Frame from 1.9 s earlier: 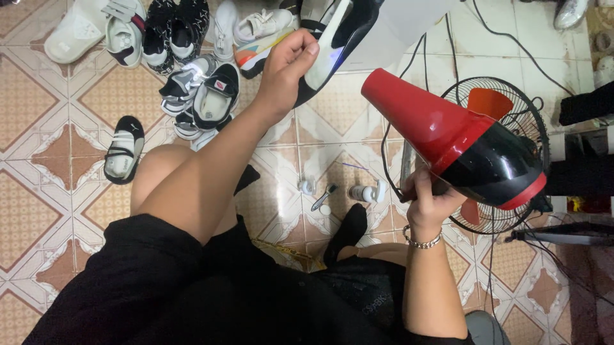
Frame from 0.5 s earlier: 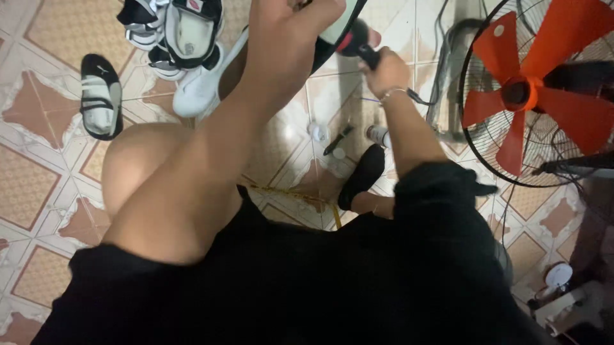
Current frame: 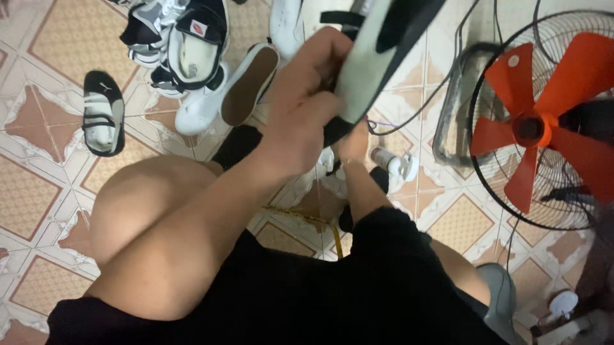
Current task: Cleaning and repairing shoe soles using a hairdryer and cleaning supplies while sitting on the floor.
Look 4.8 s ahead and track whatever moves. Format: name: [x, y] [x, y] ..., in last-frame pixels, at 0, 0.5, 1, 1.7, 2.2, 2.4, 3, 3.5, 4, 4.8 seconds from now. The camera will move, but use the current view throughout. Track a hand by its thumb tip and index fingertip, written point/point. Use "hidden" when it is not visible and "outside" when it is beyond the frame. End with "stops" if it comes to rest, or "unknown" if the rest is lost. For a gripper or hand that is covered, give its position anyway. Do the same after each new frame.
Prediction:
black and white strapped Puma shoe: [376, 56] [407, 54] [486, 142] [405, 321] [394, 309] stops
red and black hairdryer: [379, 97] [391, 109] [412, 130] hidden hidden hidden hidden hidden hidden hidden
small cleaning brush: [363, 168] [388, 156] [415, 143] [423, 295] [379, 293] [431, 292] [435, 288] [385, 297] [383, 300] [411, 289]
left hand: [333, 104]/[352, 75] [402, 143]/[400, 72] [433, 217]/[462, 165] outside/[406, 324] outside/[405, 303] outside/[405, 296] outside/[403, 295] outside/[403, 291] outside/[404, 297] outside/[399, 295]
right hand: [347, 129]/[355, 115] [344, 136]/[352, 138] [405, 146]/[427, 136] [436, 323]/[442, 308] [388, 322]/[396, 311] [433, 309]/[434, 304] [443, 311]/[444, 302] [394, 328]/[397, 317] [404, 328]/[402, 320] [424, 315]/[422, 309]

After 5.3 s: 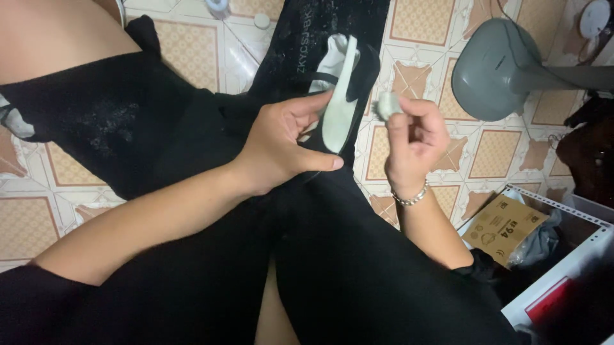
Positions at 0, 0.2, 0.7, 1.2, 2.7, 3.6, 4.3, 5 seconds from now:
black and white strapped Puma shoe: [338, 102] [334, 100] [338, 97] [355, 74] [321, 89] [324, 86] [331, 106] [331, 113]
small cleaning brush: [387, 105] [342, 136] [346, 155] [388, 84] outside [521, 143] [365, 89] [372, 89]
left hand: [338, 164]/[345, 90] [334, 164]/[339, 91] [337, 164]/[344, 93] [335, 148]/[349, 85] [317, 134]/[324, 89] [321, 109]/[332, 96] [341, 148]/[354, 114] [335, 169]/[354, 124]
right hand: [394, 114]/[393, 110] [352, 146]/[354, 134] [366, 149]/[361, 142] [366, 115]/[363, 90] [501, 243]/[495, 216] [435, 157]/[443, 142] [364, 103]/[371, 74] [377, 107]/[372, 86]

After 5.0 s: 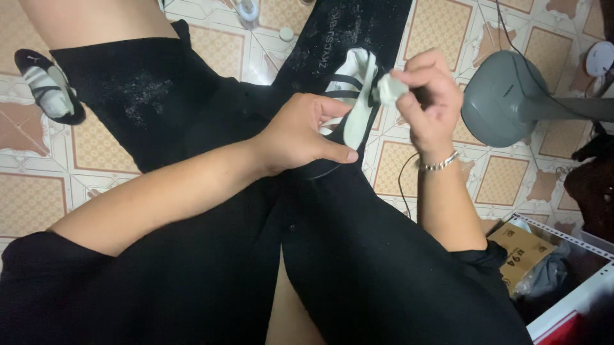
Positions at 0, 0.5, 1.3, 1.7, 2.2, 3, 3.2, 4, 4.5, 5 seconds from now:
black and white strapped Puma shoe: [352, 108] [346, 107] [348, 109] [349, 110] [345, 108] [356, 94] [356, 91] [339, 100] stops
small cleaning brush: [390, 90] [353, 122] [380, 87] [361, 113] [385, 88] [421, 95] [372, 110] [348, 130] [372, 96] [344, 131]
left hand: [353, 159]/[372, 121] [347, 157]/[366, 120] [351, 159]/[369, 117] [349, 158]/[365, 116] [348, 156]/[364, 114] [347, 158]/[362, 106] [347, 157]/[362, 102] [339, 150]/[351, 101] stops
right hand: [394, 105]/[389, 88] [366, 123]/[365, 105] [381, 101]/[381, 88] [368, 109]/[373, 94] [392, 98]/[390, 85] [445, 100]/[427, 90] [384, 112]/[392, 96] [357, 132]/[360, 118] [385, 100]/[386, 94] [355, 132]/[355, 120]

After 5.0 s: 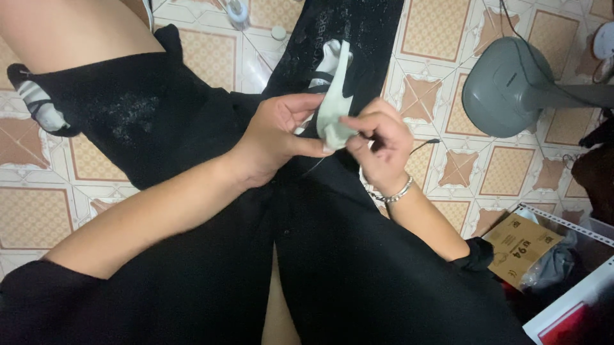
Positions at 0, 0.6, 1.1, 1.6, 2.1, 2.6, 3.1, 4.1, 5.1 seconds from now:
black and white strapped Puma shoe: [332, 102] [332, 102] [336, 102] [333, 102] [306, 39] outside outside [353, 105] [347, 107]
small cleaning brush: [339, 133] [343, 127] [364, 107] [334, 144] [430, 38] [297, 2] [293, 5] [273, 26] [273, 26]
round white sponge: [278, 33] [278, 33] [278, 33] [278, 33] hidden hidden hidden [408, 110] [387, 108]
left hand: [329, 151]/[342, 102] [333, 152]/[345, 97] [334, 166]/[349, 99] [331, 167]/[350, 103] [310, 110]/[311, 41] outside outside [356, 149]/[367, 106] [346, 112]/[361, 110]
right hand: [350, 134]/[349, 121] [359, 122]/[361, 111] [366, 125]/[366, 115] [350, 144]/[351, 131] [438, 63]/[438, 48] [300, 23]/[306, 14] [286, 18]/[288, 13] [399, 119]/[415, 107] [372, 117]/[378, 104]

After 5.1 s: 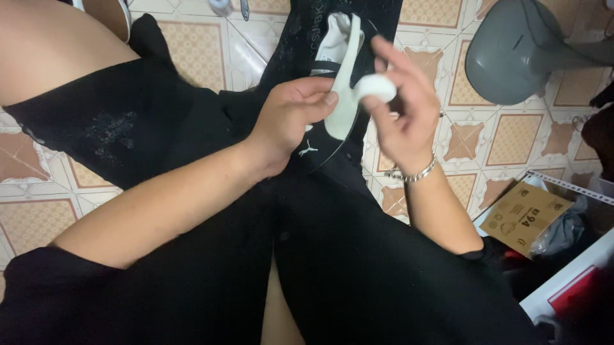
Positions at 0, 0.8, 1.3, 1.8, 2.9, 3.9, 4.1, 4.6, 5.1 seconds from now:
round white sponge: [375, 89] [357, 106] [363, 102] [372, 90] [369, 98] [362, 114] [350, 130] [362, 110] [390, 89]
left hand: [334, 94]/[351, 90] [330, 95]/[347, 89] [330, 97]/[347, 93] [330, 98]/[346, 93] [332, 101]/[345, 98] [334, 104]/[348, 100] [333, 107]/[343, 102] [335, 105]/[344, 106] [333, 102]/[348, 100]
right hand: [363, 97]/[369, 82] [355, 101]/[362, 85] [359, 103]/[363, 86] [358, 106]/[362, 91] [355, 111]/[359, 95] [353, 119]/[357, 102] [351, 120]/[356, 104] [357, 116]/[359, 101] [379, 103]/[387, 88]

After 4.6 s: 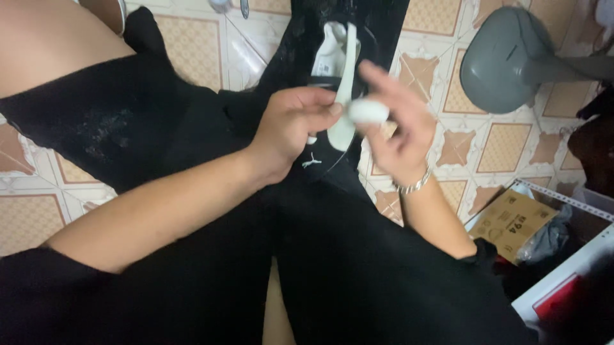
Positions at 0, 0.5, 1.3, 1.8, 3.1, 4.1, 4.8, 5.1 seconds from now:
black and white strapped Puma shoe: [338, 96] [343, 92] [350, 92] [346, 103] [343, 107] [342, 105] outside outside
round white sponge: [367, 112] [396, 92] [403, 170] [371, 122] [369, 112] [360, 134] [436, 62] [479, 34]
left hand: [338, 107]/[347, 107] [337, 103]/[351, 101] [339, 104]/[360, 98] [341, 153]/[366, 110] [335, 155]/[365, 113] [334, 156]/[362, 120] [381, 76]/outside [383, 78]/[394, 8]
right hand: [360, 118]/[362, 103] [382, 105]/[390, 90] [398, 167]/[399, 152] [362, 118]/[369, 104] [365, 114]/[367, 101] [353, 136]/[354, 123] [446, 62]/[430, 34] [489, 37]/[479, 16]

